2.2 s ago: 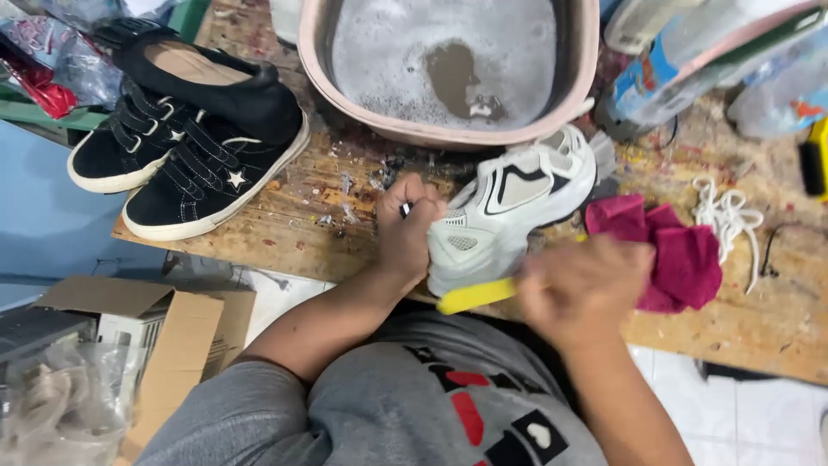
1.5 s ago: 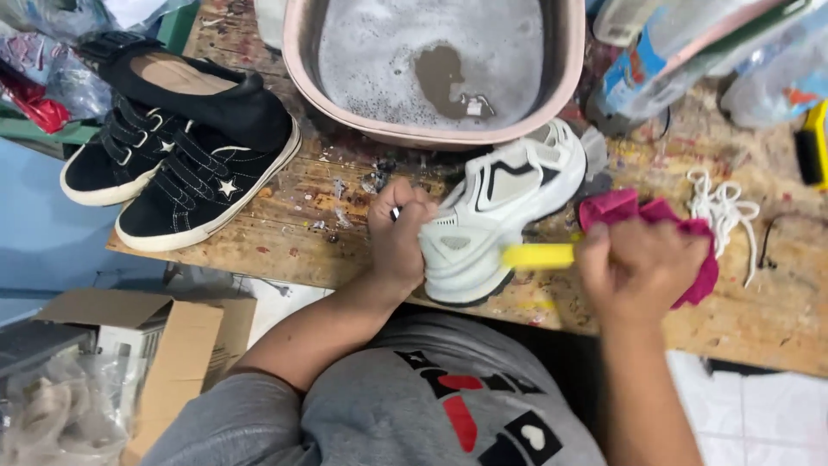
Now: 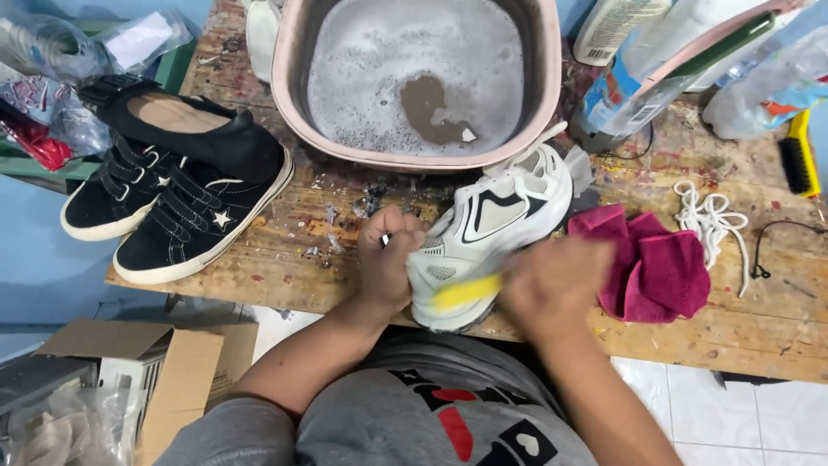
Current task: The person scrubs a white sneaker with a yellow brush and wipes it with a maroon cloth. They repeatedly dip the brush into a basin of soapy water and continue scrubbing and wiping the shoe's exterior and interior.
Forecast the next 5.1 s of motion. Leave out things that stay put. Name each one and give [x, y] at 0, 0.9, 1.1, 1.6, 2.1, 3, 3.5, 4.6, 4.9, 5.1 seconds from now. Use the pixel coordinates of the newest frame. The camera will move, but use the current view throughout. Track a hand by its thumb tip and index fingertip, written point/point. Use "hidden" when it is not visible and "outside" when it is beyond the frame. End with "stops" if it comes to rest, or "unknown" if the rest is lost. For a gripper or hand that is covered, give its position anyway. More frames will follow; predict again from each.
white sneaker with black trim: [489, 236] [485, 240] [481, 244] [489, 247] [483, 255] [474, 256] [462, 246] [454, 243] [460, 248] [461, 256]
yellow brush: [481, 287] [490, 258] [536, 218] [545, 226] [618, 220] [508, 90] [537, 216] [530, 211] [519, 218] [491, 238]
left hand: [423, 234]/[396, 251] [421, 248]/[399, 262] [419, 248]/[389, 262] [422, 253]/[394, 267] [447, 271]/[415, 282] [469, 275]/[474, 242] [449, 249]/[468, 229] [442, 243]/[450, 238] [431, 276]/[465, 234] [432, 285]/[458, 245]
right hand: [520, 260]/[532, 282] [531, 252]/[539, 275] [585, 211]/[585, 241] [586, 223]/[591, 261] [625, 248]/[616, 242] [537, 111]/[533, 89] [544, 219]/[559, 233] [548, 209]/[564, 234] [555, 209]/[547, 238] [527, 221]/[527, 261]

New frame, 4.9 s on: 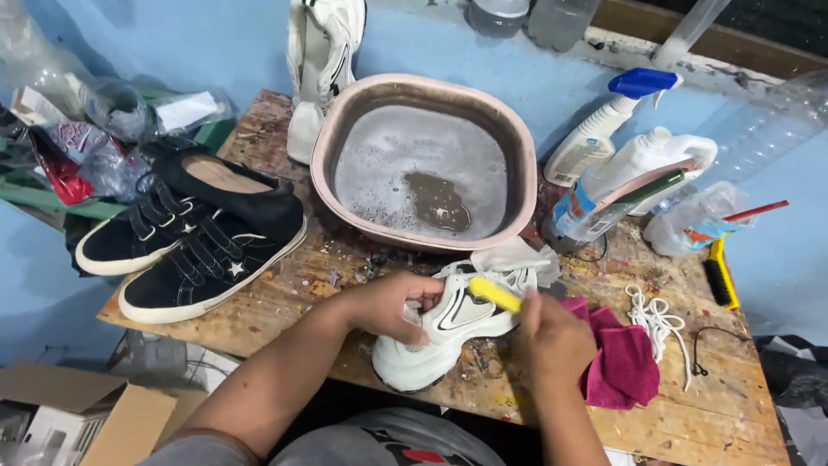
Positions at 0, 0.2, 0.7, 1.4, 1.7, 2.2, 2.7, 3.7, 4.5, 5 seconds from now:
white sneaker with black trim: [455, 320] [455, 327] [455, 313] [464, 312] [461, 312] [457, 312] [447, 310] stops
yellow brush: [505, 299] [480, 313] [473, 334] [524, 291] [511, 292] [463, 317] [443, 330] [514, 273] [478, 210] [488, 279]
left hand: [429, 342]/[460, 308] [430, 351]/[453, 318] [428, 337]/[451, 310] [432, 331]/[464, 291] [426, 337]/[458, 299] [405, 346]/[450, 292] [401, 313]/[434, 300] [391, 307]/[434, 301] [393, 315]/[428, 307] [413, 280]/[422, 300]
right hand: [536, 294]/[528, 320] [513, 301]/[511, 338] [506, 322]/[516, 344] [536, 289]/[539, 319] [538, 290]/[534, 315] [492, 311]/[508, 332] [473, 319]/[489, 337] [553, 270]/[558, 294] [509, 211]/[501, 210] [521, 290]/[533, 301]

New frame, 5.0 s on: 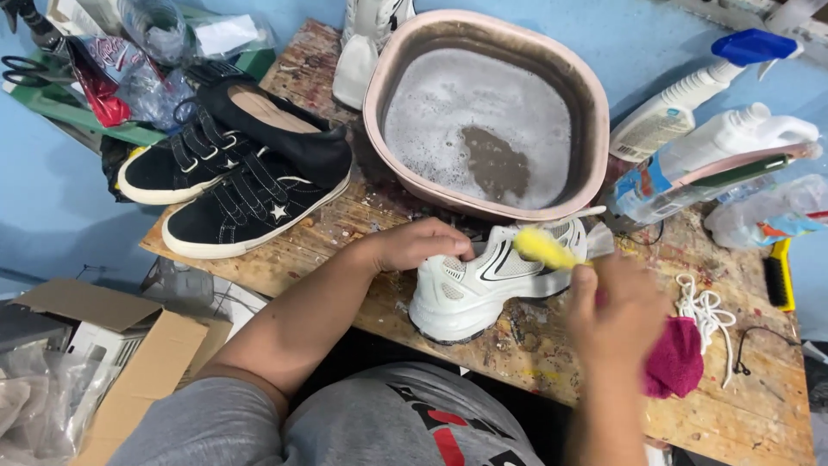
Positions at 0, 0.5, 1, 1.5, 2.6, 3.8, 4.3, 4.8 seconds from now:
white sneaker with black trim: [492, 274] [499, 281] [497, 280] [500, 293] [515, 296] [554, 255] [542, 285] [543, 274]
yellow brush: [554, 252] [509, 272] [521, 264] [528, 290] [549, 304] [670, 283] stops
maroon cloth: [670, 355] [670, 355] [670, 355] [670, 355] [670, 355] [505, 300] [553, 332] [531, 330]
left hand: [463, 242]/[468, 264] [472, 236]/[473, 267] [473, 237]/[474, 265] [477, 250]/[482, 274] [487, 286]/[494, 280] [508, 252]/[493, 279] [512, 272]/[498, 293] [511, 280]/[487, 297]
right hand: [580, 267]/[588, 280] [550, 263]/[554, 287] [565, 259]/[572, 278] [568, 291]/[568, 310] [587, 308]/[584, 320] [463, 360]/[469, 338] [580, 339]/[563, 328] [552, 340]/[549, 318]

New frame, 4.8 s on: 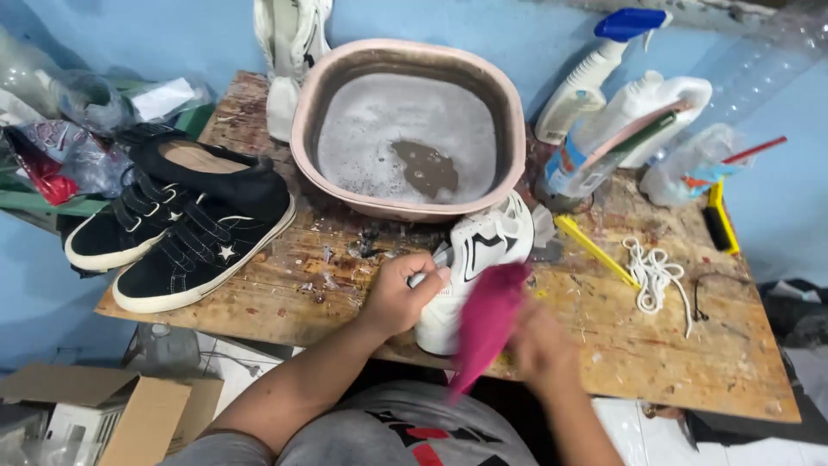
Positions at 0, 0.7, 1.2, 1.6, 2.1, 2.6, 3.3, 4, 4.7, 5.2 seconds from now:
white sneaker with black trim: [474, 265] [484, 281] [479, 292] [495, 292] [483, 295] [485, 298] [471, 293] [481, 296] [471, 317] [457, 331]
maroon cloth: [486, 324] [514, 239] [492, 266] [472, 302] [557, 298] [605, 288] [630, 301] [641, 332] [608, 330] [608, 330]
left hand: [446, 277]/[427, 298] [490, 305]/[461, 321] [467, 298]/[436, 319] [462, 313]/[427, 329] [459, 370]/[438, 325] [453, 357]/[430, 314] [426, 331]/[421, 307] [453, 338]/[455, 326] [408, 323]/[427, 334] [408, 330]/[410, 309]
right hand: [509, 329]/[505, 309] [522, 233]/[523, 211] [497, 290]/[499, 270] [489, 319]/[490, 315] [555, 303]/[558, 303] [621, 292]/[633, 294] [649, 306]/[655, 303] [578, 315]/[574, 300] [532, 357]/[554, 314] [505, 321]/[500, 284]

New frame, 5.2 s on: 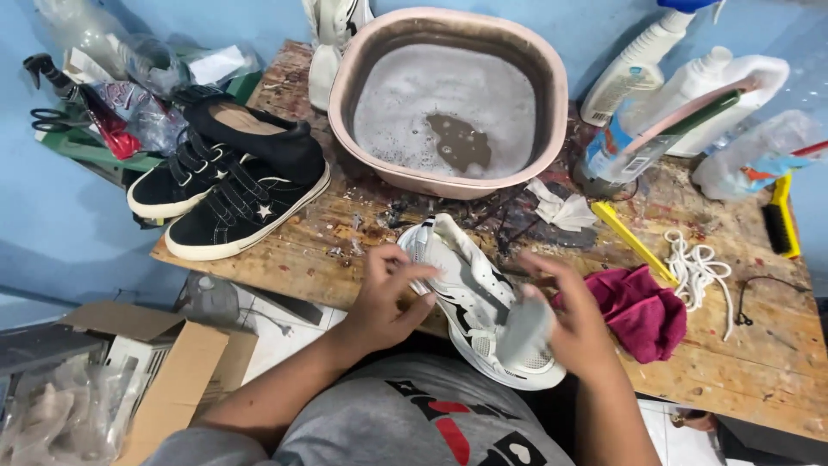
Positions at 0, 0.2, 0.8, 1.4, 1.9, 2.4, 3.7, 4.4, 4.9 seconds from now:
white sneaker with black trim: [479, 304] [476, 308] [510, 310] [494, 307] [497, 308] [486, 302] [458, 262] [454, 269] [454, 268]
yellow brush: [635, 242] [635, 242] [635, 242] [627, 238] [621, 237] [638, 224] [638, 259] stops
dark green brush: [688, 124] [688, 124] [688, 124] [688, 124] [688, 124] [688, 124] [664, 136] [714, 123] [657, 139]
left hand: [430, 298]/[434, 278] [427, 272]/[401, 225] [500, 238]/[534, 206] [495, 335]/[490, 261] [503, 317]/[476, 243] [467, 291]/[483, 250] [441, 318]/[456, 263] [413, 288]/[438, 280] [430, 303]/[438, 286]
right hand: [529, 300]/[527, 262] [492, 308]/[499, 268] [558, 308]/[550, 290] [638, 256]/[647, 242] [622, 253]/[637, 245] [645, 250]/[653, 241] [705, 129]/[679, 118] [743, 125]/[778, 118] [691, 143]/[680, 124]

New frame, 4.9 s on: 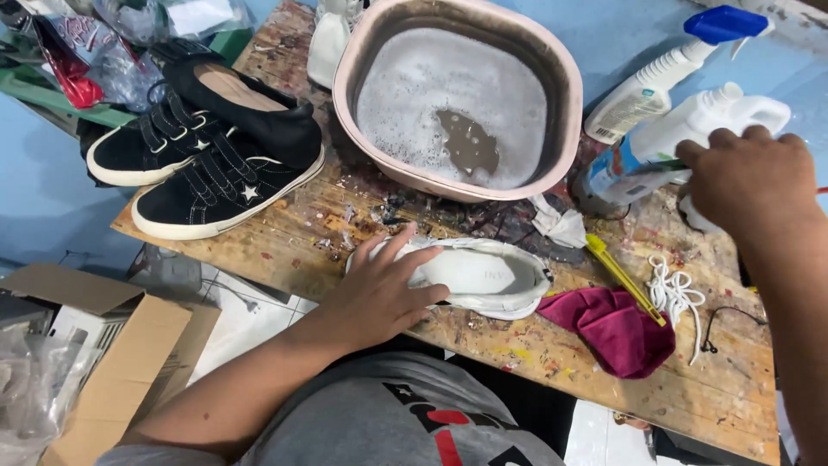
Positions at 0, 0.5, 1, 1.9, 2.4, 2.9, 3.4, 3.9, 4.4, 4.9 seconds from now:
white sneaker with black trim: [455, 276] [454, 280] [455, 269] [450, 262] [439, 270] [441, 263] [440, 255] [448, 260] [444, 264] [446, 277]
dark green brush: [666, 164] [722, 152] [698, 182] [462, 266] [465, 285] [474, 281] [466, 271] [462, 274] [474, 268] [457, 274]
left hand: [427, 308]/[439, 293] [425, 325]/[446, 300] [435, 307]/[441, 295] [434, 304]/[446, 291] [440, 307]/[426, 227] [434, 302]/[427, 231] [430, 291]/[429, 227] [438, 302]/[431, 230] [439, 303]/[431, 230] [434, 315]/[434, 236]
right hand: [697, 173]/[688, 151] [797, 167]/[791, 154] [725, 228]/[748, 217] [504, 297]/[471, 267] [479, 299]/[483, 300] [507, 302]/[490, 289] [515, 301]/[478, 271] [467, 300]/[457, 286] [527, 295]/[490, 275] [488, 300]/[447, 276]

